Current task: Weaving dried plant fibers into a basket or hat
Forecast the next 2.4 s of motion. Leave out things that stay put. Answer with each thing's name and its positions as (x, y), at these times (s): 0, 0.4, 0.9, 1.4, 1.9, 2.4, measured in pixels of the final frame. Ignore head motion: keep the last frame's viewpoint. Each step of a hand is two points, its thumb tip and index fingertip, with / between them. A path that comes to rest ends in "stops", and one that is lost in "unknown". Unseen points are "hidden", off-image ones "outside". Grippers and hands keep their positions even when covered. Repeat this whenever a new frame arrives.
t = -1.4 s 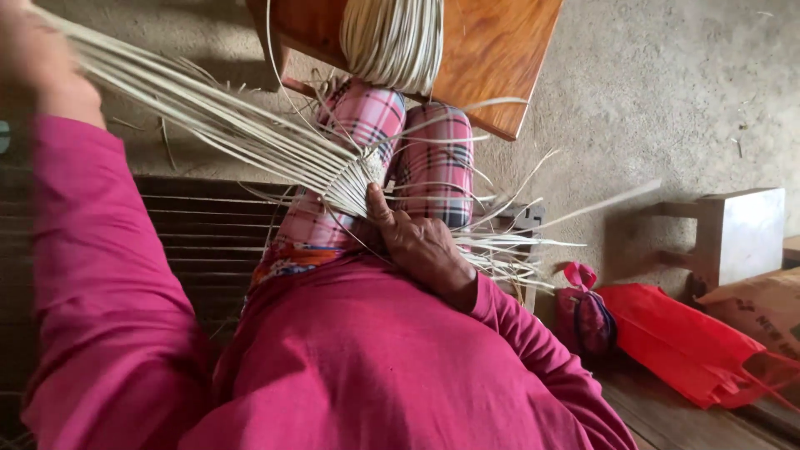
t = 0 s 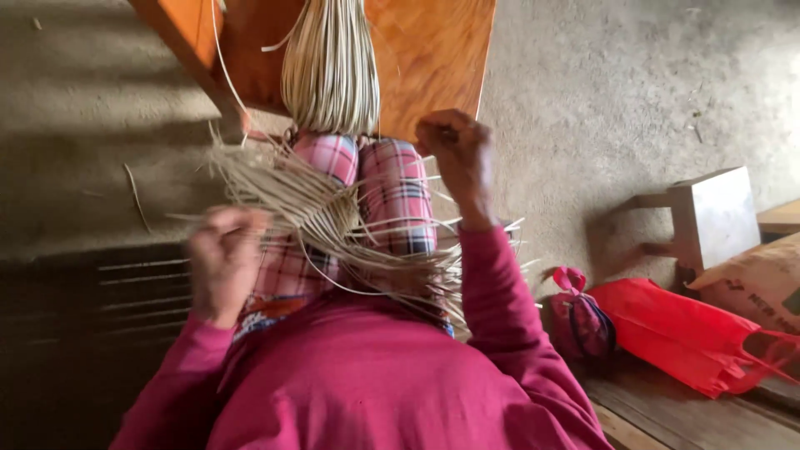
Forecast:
single dried fiber strand: hidden hidden (356, 151) (382, 157) (296, 193) (265, 168)
left hand: (264, 216)/(260, 224) (198, 205)/(210, 221) (335, 231)/(349, 207) (349, 199)/(358, 176) (312, 237)/(300, 257) (264, 197)/(276, 201)
right hand: (417, 133)/(417, 128) (369, 125)/(373, 124) (368, 193)/(364, 196) (387, 196)/(378, 196) (421, 226)/(417, 228) (550, 176)/(551, 174)

